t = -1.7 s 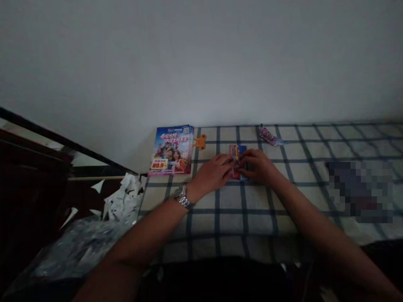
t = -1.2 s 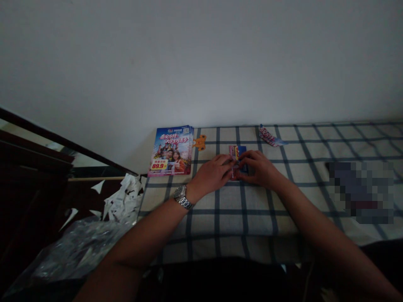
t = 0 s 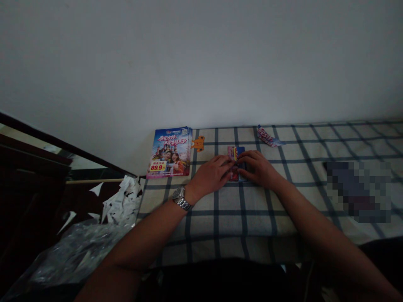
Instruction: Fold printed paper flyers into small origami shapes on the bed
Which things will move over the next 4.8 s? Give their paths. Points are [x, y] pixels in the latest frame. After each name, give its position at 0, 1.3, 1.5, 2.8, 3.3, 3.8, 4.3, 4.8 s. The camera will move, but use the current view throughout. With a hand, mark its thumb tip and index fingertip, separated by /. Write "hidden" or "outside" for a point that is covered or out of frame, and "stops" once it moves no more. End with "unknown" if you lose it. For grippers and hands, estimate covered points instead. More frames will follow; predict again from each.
left hand: [232, 173]/[236, 165] [228, 171]/[232, 158] [227, 167]/[232, 159] [222, 161]/[225, 157] [221, 157]/[221, 152] [221, 160]/[222, 152] [222, 163]/[226, 153] [231, 173]/[236, 169]
right hand: [239, 171]/[236, 164] [239, 171]/[233, 162] [239, 171]/[233, 163] [248, 159]/[245, 157] [247, 157]/[247, 154] [245, 160]/[244, 155] [241, 163]/[239, 152] [241, 164]/[240, 155]

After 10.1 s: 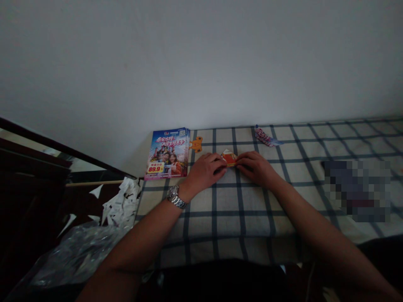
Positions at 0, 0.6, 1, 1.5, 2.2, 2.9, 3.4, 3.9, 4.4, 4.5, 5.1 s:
left hand: [226, 170]/[227, 166] [224, 165]/[225, 161] [224, 163]/[225, 159] [224, 163]/[227, 157] [226, 169]/[231, 164] [228, 171]/[232, 164] [230, 172]/[233, 166] [228, 171]/[231, 166] [230, 176]/[234, 168] stops

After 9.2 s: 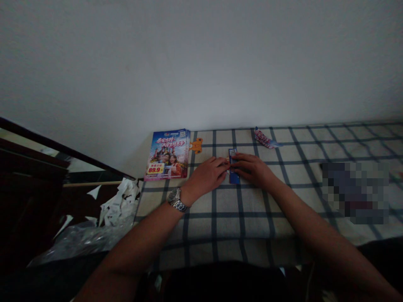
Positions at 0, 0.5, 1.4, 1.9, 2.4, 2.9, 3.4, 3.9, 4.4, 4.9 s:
right hand: [236, 171]/[231, 167] [236, 171]/[232, 167] [236, 171]/[231, 167] [236, 170]/[232, 167] [238, 168]/[234, 168] [239, 168]/[235, 166] [239, 163]/[237, 163] [238, 164]/[237, 164] [238, 163]/[238, 164] [238, 159]/[237, 160]

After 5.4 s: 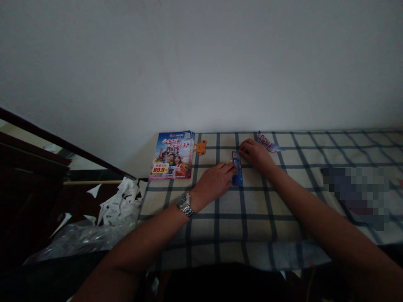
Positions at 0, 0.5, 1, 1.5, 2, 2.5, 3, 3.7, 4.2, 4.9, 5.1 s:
right hand: [240, 151]/[239, 152] [242, 151]/[241, 152] [242, 164]/[240, 163] [241, 164]/[240, 164] [241, 168]/[240, 165] [242, 176]/[239, 167] [242, 182]/[239, 169] [242, 183]/[238, 169] [241, 184]/[238, 168] [244, 175]/[238, 169] [244, 168]/[241, 167]

